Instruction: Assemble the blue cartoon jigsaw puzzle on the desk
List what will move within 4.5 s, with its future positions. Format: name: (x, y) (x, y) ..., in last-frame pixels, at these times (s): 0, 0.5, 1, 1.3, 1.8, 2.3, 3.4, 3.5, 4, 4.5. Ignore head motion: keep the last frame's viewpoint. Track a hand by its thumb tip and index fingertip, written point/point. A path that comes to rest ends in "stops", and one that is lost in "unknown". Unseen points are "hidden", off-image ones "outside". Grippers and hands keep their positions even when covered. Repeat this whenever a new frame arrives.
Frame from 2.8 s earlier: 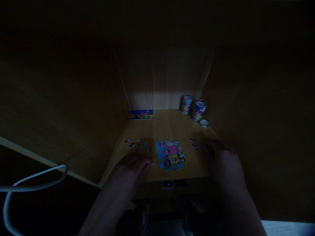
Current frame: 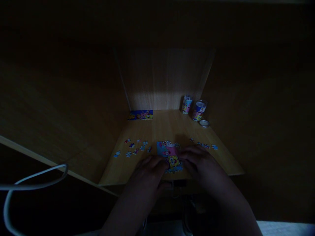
left hand: (165, 185)/(171, 169) (167, 181)/(170, 176) (168, 176)/(171, 178) (166, 178)/(170, 180) (162, 177)/(170, 182) (161, 178)/(170, 179) (160, 180)/(169, 180) (159, 178)/(168, 177) (155, 179)/(166, 176) (161, 175)/(167, 176)
right hand: (183, 160)/(176, 161) (178, 181)/(174, 173) (174, 177)/(174, 180) (176, 177)/(173, 178) (177, 171)/(175, 171) (177, 168)/(174, 169) (172, 166)/(172, 170) stops

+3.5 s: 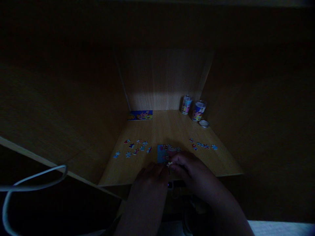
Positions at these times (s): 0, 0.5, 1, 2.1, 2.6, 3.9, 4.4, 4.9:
blue and yellow jigsaw piece: (170, 164) (169, 164) (170, 164) (169, 164) (169, 165) (169, 166) (169, 166) (192, 145)
left hand: (158, 178)/(168, 178) (155, 180)/(166, 177) (160, 176)/(167, 177) (165, 183)/(172, 177) (167, 181)/(172, 180) (165, 176)/(170, 181) (158, 182)/(170, 182) (133, 164)/(139, 164)
right hand: (172, 166)/(171, 170) (172, 166)/(171, 170) (172, 166)/(172, 170) (171, 166)/(170, 170) (172, 166)/(170, 170) (172, 168)/(171, 172) (172, 167)/(171, 171) (195, 151)/(191, 150)

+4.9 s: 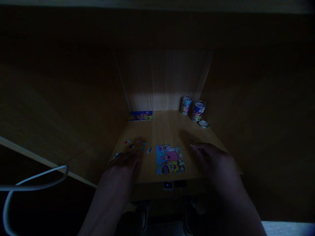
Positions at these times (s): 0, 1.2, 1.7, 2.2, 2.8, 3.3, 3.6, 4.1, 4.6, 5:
blue and yellow jigsaw piece: (192, 145) hidden (211, 155) stops
left hand: (134, 164)/(139, 164) (160, 184)/(164, 179) (167, 180)/(170, 180) (164, 174)/(170, 175) (165, 168)/(169, 171) (163, 170)/(169, 171) (162, 171)/(167, 172) (159, 170)/(167, 172) (164, 172)/(166, 173) (162, 171)/(167, 172)
right hand: (195, 150)/(192, 149) (205, 157)/(201, 156) (180, 181)/(169, 167) (177, 173)/(174, 177) (176, 170)/(171, 169) (176, 168)/(168, 165) (175, 169)/(168, 167) (174, 169)/(166, 166) stops

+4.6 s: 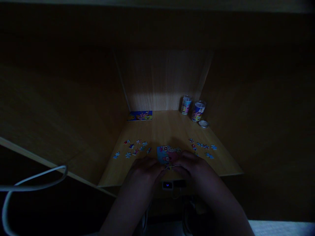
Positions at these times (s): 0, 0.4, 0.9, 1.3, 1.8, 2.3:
left hand: (163, 172)/(165, 173) (161, 172)/(166, 172) (162, 172)/(164, 175) (159, 169)/(161, 173) (155, 166)/(163, 163) (159, 163)/(164, 165)
right hand: (173, 169)/(165, 164) (173, 168)/(165, 165) (173, 170)/(167, 171) (173, 168)/(165, 169) (172, 165)/(166, 163) (172, 163)/(168, 162)

